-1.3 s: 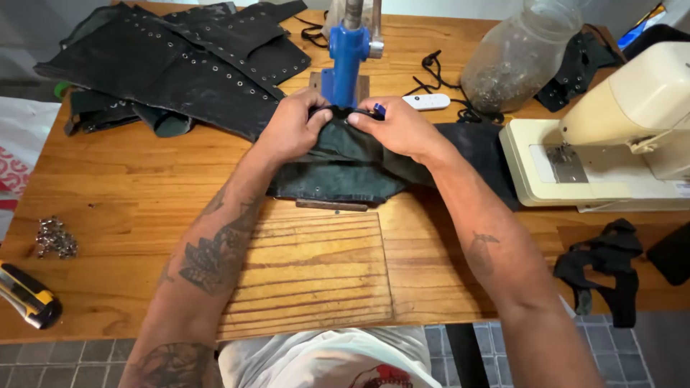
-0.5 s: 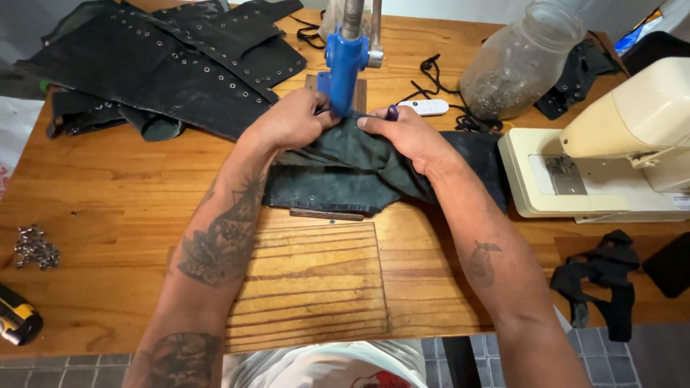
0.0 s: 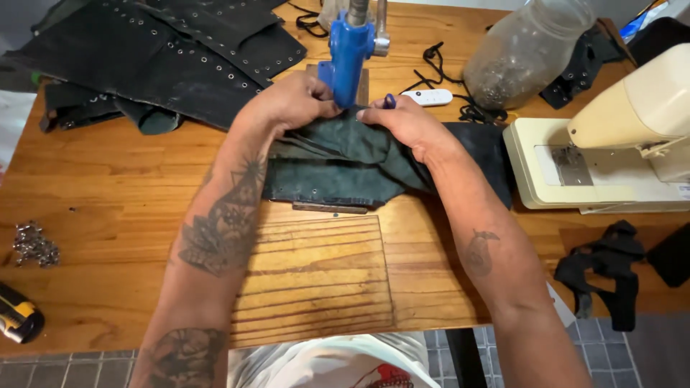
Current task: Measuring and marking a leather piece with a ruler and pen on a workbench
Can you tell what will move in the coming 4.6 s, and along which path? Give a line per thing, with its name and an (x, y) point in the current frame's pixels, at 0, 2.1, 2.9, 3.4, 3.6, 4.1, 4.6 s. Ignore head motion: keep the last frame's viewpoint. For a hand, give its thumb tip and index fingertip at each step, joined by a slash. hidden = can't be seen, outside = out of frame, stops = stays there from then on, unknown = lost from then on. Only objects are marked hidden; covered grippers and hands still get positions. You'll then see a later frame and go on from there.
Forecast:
black leather piece with eyelets and green lining: (377, 160) (366, 161) (367, 164) (365, 166) (365, 168) (367, 168) (359, 173)
blue thread snips: (388, 102) outside (474, 148) (441, 201) (435, 209) (427, 221) (449, 233)
blue-handled lever of the eyelet press: (382, 15) outside (349, 39) outside outside (381, 5) hidden
left hand: (339, 112)/(329, 116) (337, 123)/(335, 108) (328, 134)/(337, 84) (329, 130)/(335, 84) (326, 135)/(330, 95) (267, 161)/(277, 152) (241, 208)/(249, 206)
right hand: (357, 115)/(375, 123) outside (508, 73)/(421, 92) outside outside (387, 216)/(414, 199) (440, 228)/(448, 215)

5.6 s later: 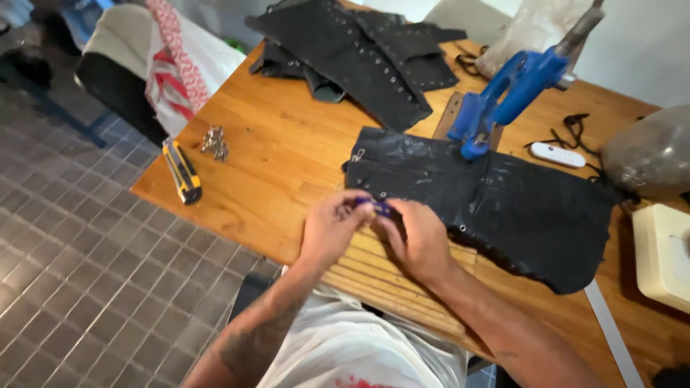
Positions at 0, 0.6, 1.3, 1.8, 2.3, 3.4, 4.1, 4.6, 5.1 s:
black leather piece with eyelets and green lining: (474, 199) (474, 199) (474, 199) (474, 199) (467, 194) (488, 166) (436, 212) (423, 214) (425, 216)
blue thread snips: (373, 206) (337, 194) (291, 132) stops
left hand: (373, 208)/(371, 193) (353, 200)/(351, 186) (377, 177)/(384, 158) unknown
right hand: (382, 221)/(387, 200) (394, 228)/(406, 200) (385, 239)/(379, 231) (400, 232)/(391, 222) (517, 181)/(551, 146) (684, 128)/(683, 133) (552, 113)/(596, 108) (471, 261)/(489, 258) (493, 336)/(488, 322)

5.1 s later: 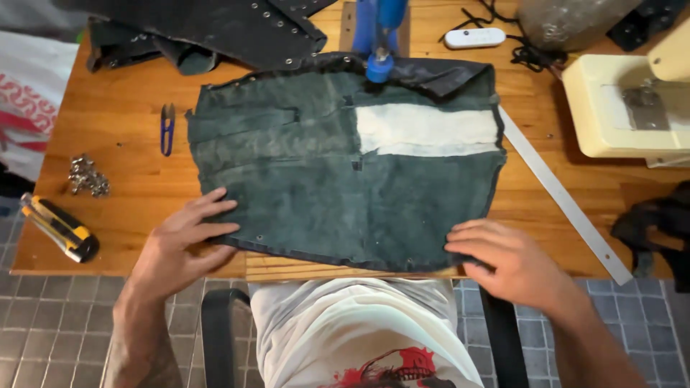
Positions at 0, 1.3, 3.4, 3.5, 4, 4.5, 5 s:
black leather piece with eyelets and green lining: (350, 167) (353, 138) (380, 263) (369, 279) (366, 261) (367, 249) (365, 249)
metal ruler: (561, 192) (561, 192) (561, 192) (561, 192) (561, 192) (561, 192) (541, 168)
left hand: (230, 241)/(235, 228) (202, 167)/(209, 166) outside/(17, 124) (150, 161)/(148, 161) (235, 178)/(212, 182) (346, 297)/(402, 291) (389, 305)/(371, 247)
right hand: (458, 260)/(449, 248) (477, 190)/(479, 177) outside/(687, 46) (536, 131)/(530, 138) (461, 172)/(472, 171) (462, 175)/(471, 167) (533, 167)/(551, 152)

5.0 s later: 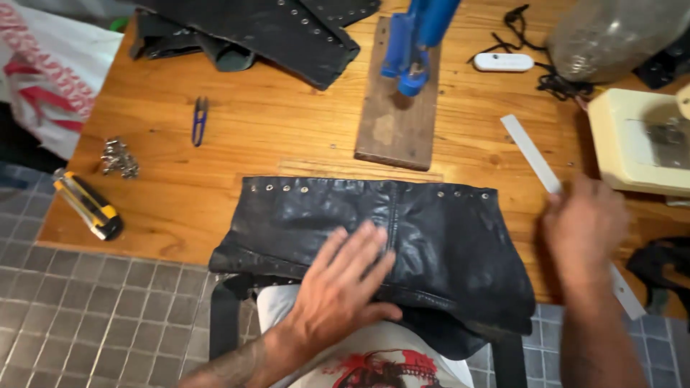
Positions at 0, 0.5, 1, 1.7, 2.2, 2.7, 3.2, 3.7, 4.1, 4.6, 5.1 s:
black leather piece with eyelets and green lining: (383, 259) (375, 246) stops
metal ruler: (561, 196) (556, 178) (374, 158) (372, 151) (386, 162) (406, 175) (418, 173) (413, 179) (410, 186) (405, 195) (382, 209)
left hand: (404, 316)/(391, 257) (399, 317)/(386, 233) (382, 278)/(355, 218) (379, 268)/(354, 209) (380, 265)/(354, 208) (382, 272)/(357, 210) (382, 270)/(357, 210) (381, 269)/(357, 208) (380, 264)/(356, 208) (387, 281)/(353, 207) (383, 279)/(352, 209)
right hand: (552, 194)/(571, 181) (568, 184)/(565, 171) (396, 219)/(384, 197) (387, 218)/(375, 195) (388, 217)/(378, 193) (437, 219)/(436, 203) (451, 213)/(456, 208) (450, 208)/(454, 203) (450, 208)/(452, 204) (426, 199)/(432, 202) (258, 172)/(256, 167)

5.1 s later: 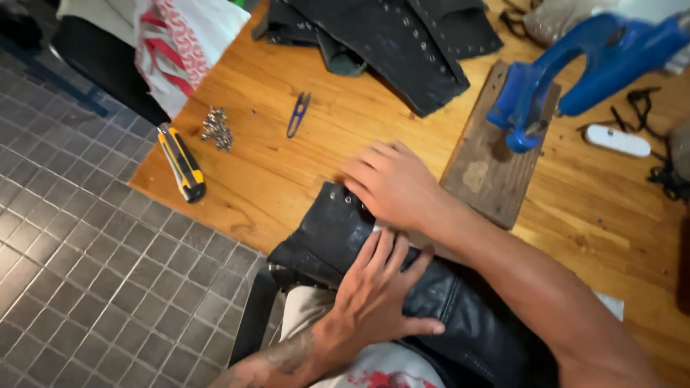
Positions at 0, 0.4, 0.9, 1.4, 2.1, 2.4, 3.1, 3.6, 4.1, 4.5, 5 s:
blue thread snips: (298, 114) (297, 134) (414, 150) (451, 178) (439, 201) (451, 197) (444, 203) (445, 201) (436, 206) (431, 210) (425, 217)
metal ruler: (474, 264) (493, 266) stops
left hand: (447, 331)/(432, 248) (445, 334)/(427, 253) (451, 337)/(430, 250) (461, 338)/(431, 249) (460, 338)/(430, 249) (460, 337)/(432, 249) (460, 336)/(432, 250) (460, 335)/(433, 248) (462, 331)/(434, 246) stops
right hand: (350, 182)/(348, 176) (315, 132)/(289, 123) (385, 159)/(401, 159) (437, 191)/(445, 186) (424, 210)/(416, 202) (440, 201)/(423, 196) (429, 205)/(429, 211) (432, 207)/(429, 202) (424, 215)/(421, 212) (419, 217)/(414, 212) (410, 222)/(409, 218)

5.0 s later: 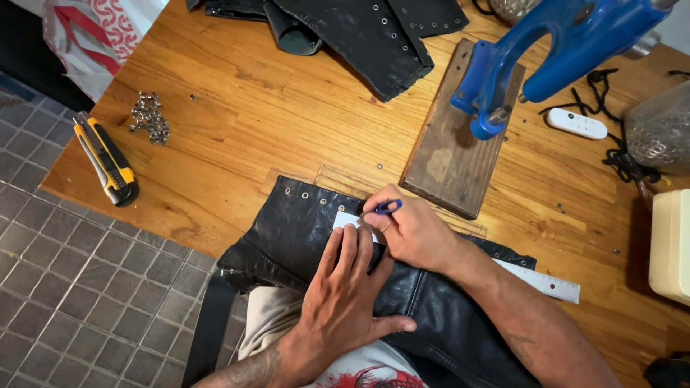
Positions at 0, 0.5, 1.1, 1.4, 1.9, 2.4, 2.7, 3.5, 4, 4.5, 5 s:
blue thread snips: (384, 209) (367, 209) (381, 204) (381, 197) (376, 209) (370, 217) (381, 203) (392, 201) (391, 204) (387, 208) (378, 217)
left hand: (420, 328)/(387, 247) (419, 331)/(388, 254) (416, 318)/(376, 245) (416, 315)/(376, 244) (415, 314)/(377, 248) (416, 311)/(378, 251) (416, 311)/(378, 247) (380, 270)/(371, 235) (355, 205)/(347, 201) stops

